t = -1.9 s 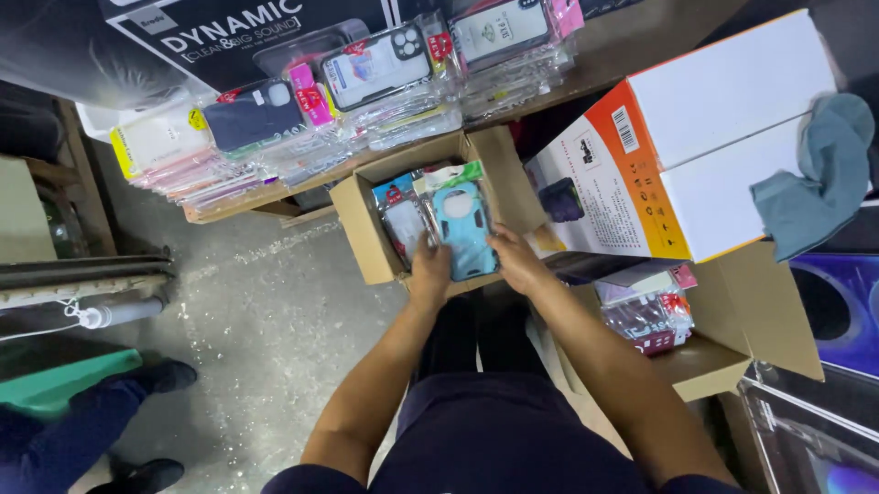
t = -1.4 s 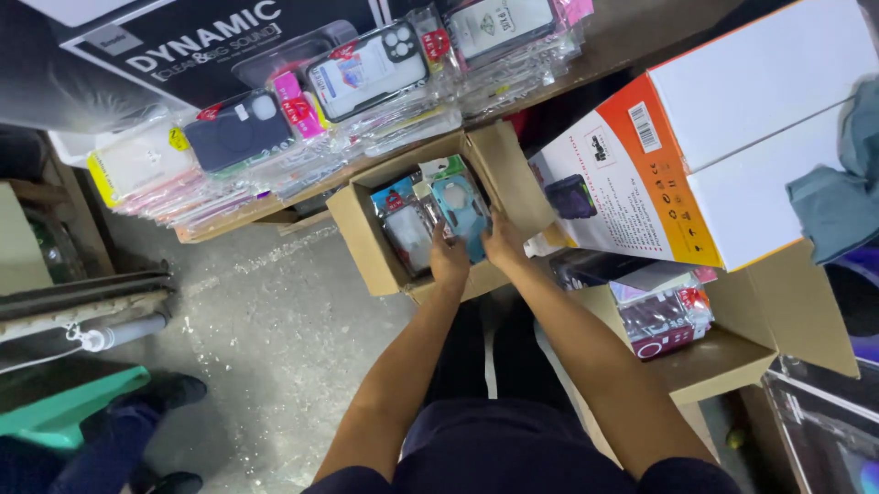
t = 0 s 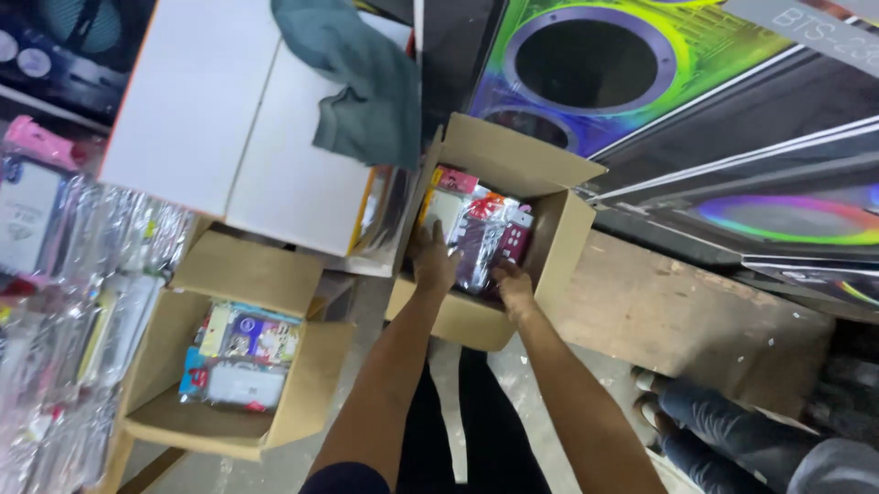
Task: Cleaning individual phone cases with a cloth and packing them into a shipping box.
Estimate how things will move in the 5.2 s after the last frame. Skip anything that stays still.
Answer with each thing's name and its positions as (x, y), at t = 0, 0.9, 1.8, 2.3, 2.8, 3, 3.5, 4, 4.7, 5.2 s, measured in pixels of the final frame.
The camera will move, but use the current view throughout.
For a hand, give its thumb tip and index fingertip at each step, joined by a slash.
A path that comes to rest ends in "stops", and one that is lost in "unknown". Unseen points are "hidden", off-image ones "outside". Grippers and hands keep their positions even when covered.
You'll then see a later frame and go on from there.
gray-green cleaning cloth: (357, 80) (357, 80) (357, 80) (357, 80) (309, 37) (307, 32) (271, 145) stops
bundle of cases with yellow Fashion case label: (446, 213) (435, 223) (493, 259) (471, 197) (202, 104) (154, 74) outside (313, 10) (322, 51) (322, 51)
bundle of cases with maroon ring case on top: (508, 247) (508, 247) (508, 247) (508, 247) (508, 247) (508, 247) (508, 247) (508, 247) (520, 271) (523, 257)
left hand: (460, 253)/(437, 224) (430, 247)/(417, 224) (468, 242)/(468, 233) (472, 214)/(414, 178) (169, 110)/(117, 130) (129, 83)/(78, 110) outside/(158, 39) (336, 81)/(289, 50) (498, 273)/(511, 260) (490, 267)/(488, 266)
right hand: (494, 270)/(500, 262) (457, 259)/(469, 253) (493, 267)/(503, 258) (491, 247)/(507, 199) (327, 68)/(335, 24) (337, 91)/(329, 63) (343, 35)/(355, 17) (398, 30)/(420, 26) (520, 272)/(524, 274) (528, 265)/(522, 271)

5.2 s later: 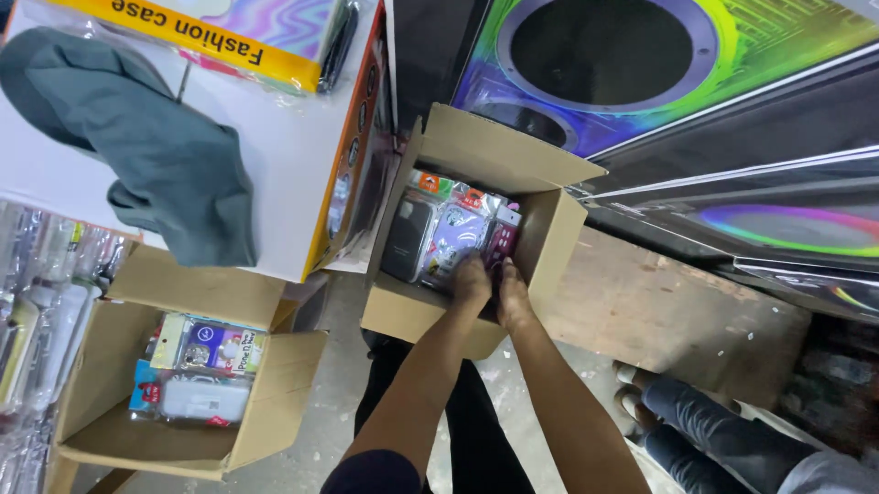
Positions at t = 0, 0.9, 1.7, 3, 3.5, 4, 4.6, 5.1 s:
bundle of cases with maroon ring case on top: (500, 244) (500, 237) (459, 240) (481, 253) outside outside outside outside
packaged dark gray phone case: (407, 237) (407, 237) (407, 237) hidden hidden hidden hidden (428, 208)
left hand: (466, 255)/(464, 255) (480, 259)/(481, 260) (443, 252)/(434, 232) (499, 255)/(466, 225) (164, 40)/(130, 48) outside (433, 175)/(439, 153) (411, 192)/(415, 200)
right hand: (500, 257)/(497, 261) (505, 257)/(503, 261) (480, 237)/(491, 243) (516, 225)/(514, 222) (343, 85)/(352, 38) outside (500, 141)/(494, 146) (434, 217)/(448, 213)

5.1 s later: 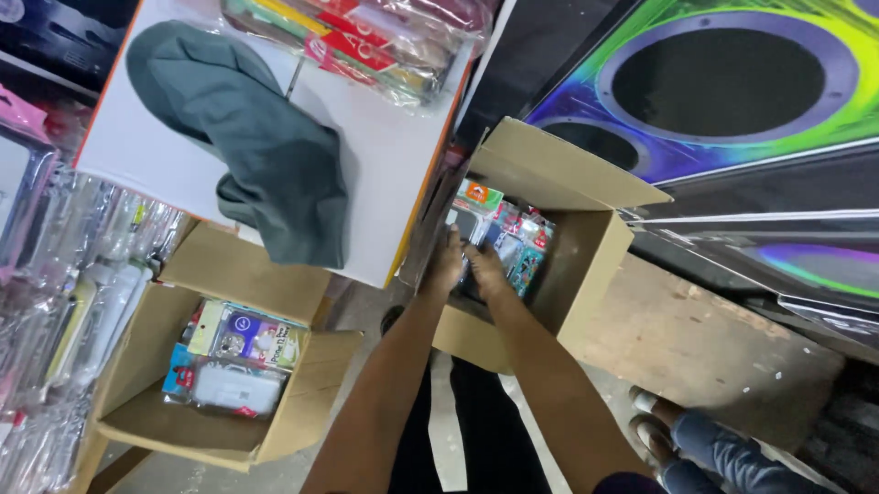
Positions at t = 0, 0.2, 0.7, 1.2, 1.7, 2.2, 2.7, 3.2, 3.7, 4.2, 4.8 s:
gray-green cleaning cloth: (254, 144) (254, 144) (254, 144) (254, 144) (179, 112) (22, 238) (310, 145) (361, 123) (304, 124) (260, 217) (155, 156)
packaged dark gray phone case: (463, 236) (467, 240) (503, 257) (455, 217) (395, 175) (273, 134) (190, 130) (261, 141) (232, 144) (221, 172) (206, 237)
left hand: (452, 220)/(452, 227) (453, 220)/(448, 230) (479, 248)/(453, 241) (451, 229)/(381, 184) (302, 169)/(261, 133) (108, 253)/outside (358, 215)/(297, 134) (289, 147)/(201, 132) (274, 167)/(222, 148) (266, 174)/(229, 151) (244, 240)/(195, 193)
right hand: (467, 245)/(479, 242) (451, 235)/(470, 244) (506, 248)/(514, 243) (494, 244)/(506, 198) (446, 198)/(428, 143) (318, 152)/(333, 113) (344, 135)/(356, 134) (378, 146)/(366, 103) (354, 165)/(316, 126) (289, 207)/(252, 163) (258, 189)/(197, 138)

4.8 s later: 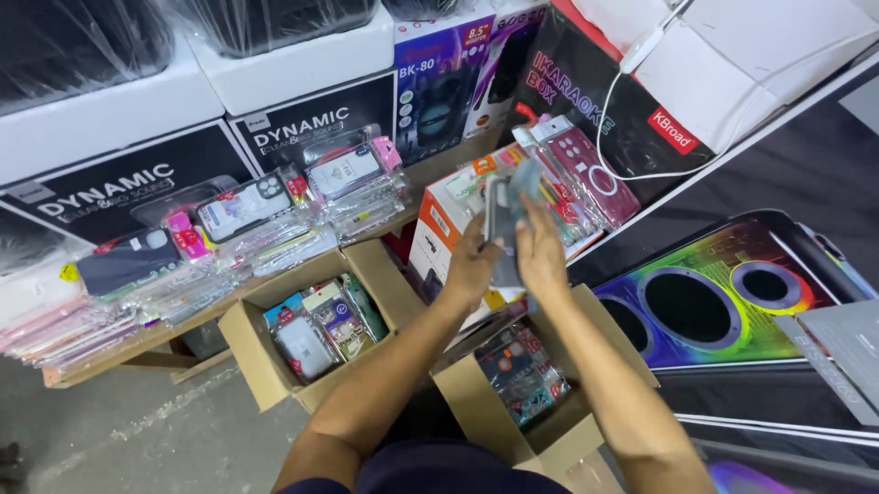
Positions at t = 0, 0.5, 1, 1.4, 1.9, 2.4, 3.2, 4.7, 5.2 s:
gray-green cleaning cloth: (523, 192) (530, 258) (479, 251) (516, 200) (499, 223) (499, 223) (537, 181) (522, 189) (535, 238)
packaged dark gray phone case: (505, 226) (507, 217) (474, 258) (471, 256) (400, 294) (330, 326) (337, 340) stops
clear phone case with orange package header: hidden hidden hidden (494, 223) (494, 223) (494, 223) (514, 196) (525, 238) (509, 207)
left hand: (500, 240)/(486, 211) (484, 239)/(462, 204) (474, 226)/(495, 242) (455, 237)/(482, 248) (392, 315)/(378, 289) (324, 352)/(310, 333) (511, 231)/(511, 213) (503, 210)/(497, 210) (504, 213)/(492, 194)
right hand: (520, 228)/(518, 196) (548, 205)/(540, 206) (492, 243)/(483, 216) (529, 190)/(524, 170) (416, 307)/(415, 287) (356, 344)/(352, 314) (550, 209)/(563, 182) (530, 182)/(527, 170) (531, 219)/(528, 221)

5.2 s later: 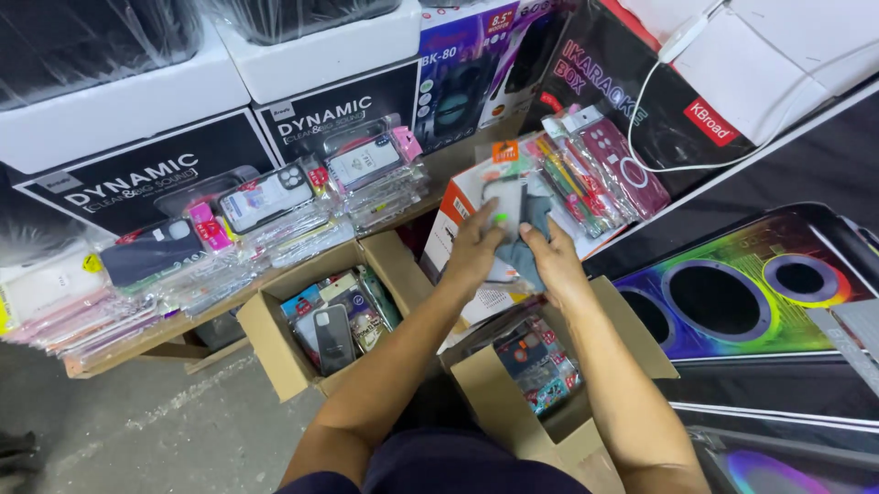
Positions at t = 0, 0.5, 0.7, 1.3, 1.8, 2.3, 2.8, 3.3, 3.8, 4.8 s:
gray-green cleaning cloth: (529, 244) (512, 181) (557, 186) (549, 213) (549, 213) (549, 213) (549, 213) (549, 213) (541, 186) (510, 201)
packaged dark gray phone case: (334, 338) (334, 338) (334, 338) (334, 338) (334, 338) (317, 311) (308, 312) stops
clear phone case with orange package header: (503, 213) (502, 247) (495, 230) (444, 220) (368, 295) (362, 293) (357, 294) (348, 302) stops
clear ring phone case with green package header: hidden hidden (523, 213) (523, 213) (523, 213) (523, 213) (523, 213) (523, 213) (511, 193) (516, 194)
left hand: (499, 217)/(488, 195) (491, 209)/(520, 226) (474, 199)/(507, 216) (437, 241)/(432, 214) (365, 315)/(349, 299) (345, 323)/(349, 320) (332, 328)/(335, 316) (352, 303)/(352, 289) (518, 212)/(504, 202) (502, 201)/(499, 194)
right hand: (526, 224)/(523, 225) (516, 202)/(516, 175) (552, 181)/(570, 163) (463, 273)/(458, 260) (398, 309)/(395, 292) (385, 308)/(383, 293) (381, 305)/(377, 291) (384, 290)/(378, 272) (546, 215)/(547, 189) (504, 214)/(501, 184)

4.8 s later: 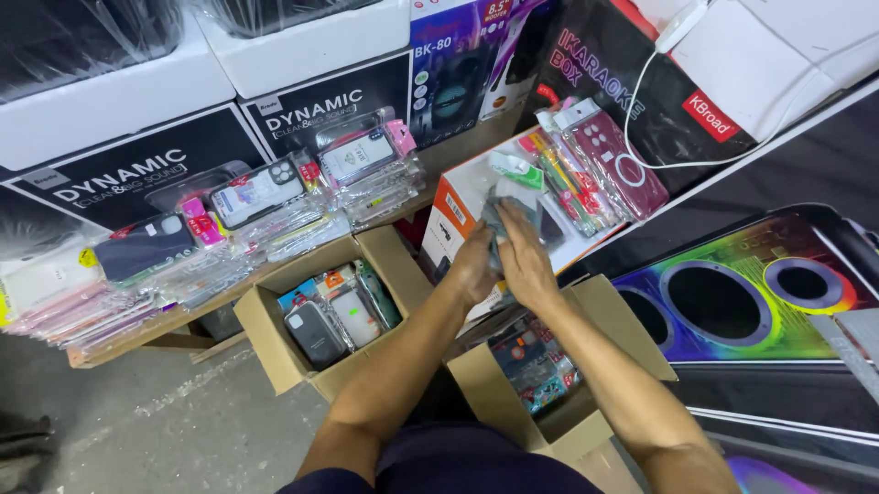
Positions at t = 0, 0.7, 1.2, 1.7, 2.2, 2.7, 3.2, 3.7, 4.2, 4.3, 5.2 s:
gray-green cleaning cloth: (505, 220) (539, 235) (482, 210) (541, 210) (541, 210) (541, 210) (541, 210) (540, 185) (489, 214) (482, 194) (515, 232)
clear ring phone case with green package header: (511, 213) (507, 231) (498, 250) (472, 227) (411, 265) (355, 305) (350, 299) stops
packaged black phone case: (552, 226) (552, 226) (552, 226) (552, 226) (552, 226) (552, 226) (552, 226) (507, 187) (505, 198) stops
left hand: (497, 220)/(494, 211) (484, 239)/(468, 205) (474, 214)/(506, 226) (453, 209)/(482, 222) (401, 289)/(389, 273) (351, 330)/(335, 314) (400, 307)/(392, 293) (513, 225)/(500, 212) (495, 237)/(493, 230) (492, 244)/(490, 236) (495, 237)/(493, 229)
right hand: (500, 233)/(495, 202) (536, 214)/(532, 213) (482, 214)/(476, 182) (514, 218)/(509, 203) (437, 283)/(439, 261) (390, 314)/(389, 293) (435, 286)/(427, 264) (540, 222)/(546, 196) (502, 229)/(493, 208) (496, 209)/(484, 184) (529, 252)/(523, 230)

